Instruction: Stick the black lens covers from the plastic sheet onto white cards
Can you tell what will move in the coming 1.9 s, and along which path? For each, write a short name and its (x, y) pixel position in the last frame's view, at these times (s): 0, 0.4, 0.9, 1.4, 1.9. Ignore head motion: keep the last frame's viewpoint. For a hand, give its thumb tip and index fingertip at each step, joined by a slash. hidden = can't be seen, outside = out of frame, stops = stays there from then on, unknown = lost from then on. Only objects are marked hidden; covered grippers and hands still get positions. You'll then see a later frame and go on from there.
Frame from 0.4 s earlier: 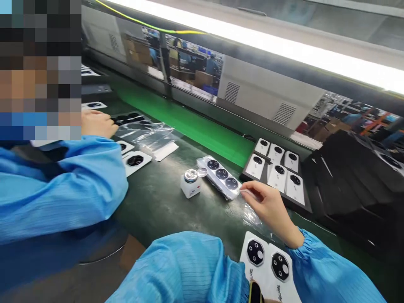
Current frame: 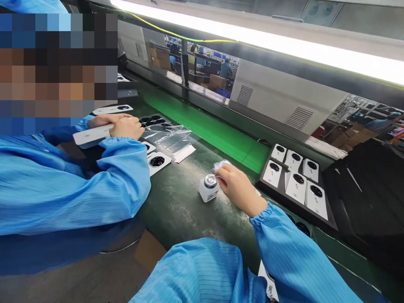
white cleaning cloth: (218, 175) (210, 180) (210, 180) (323, 259) outside
right hand: (217, 177)/(214, 181) (212, 178)/(211, 181) (213, 179)/(211, 183) (318, 250)/(318, 260) outside

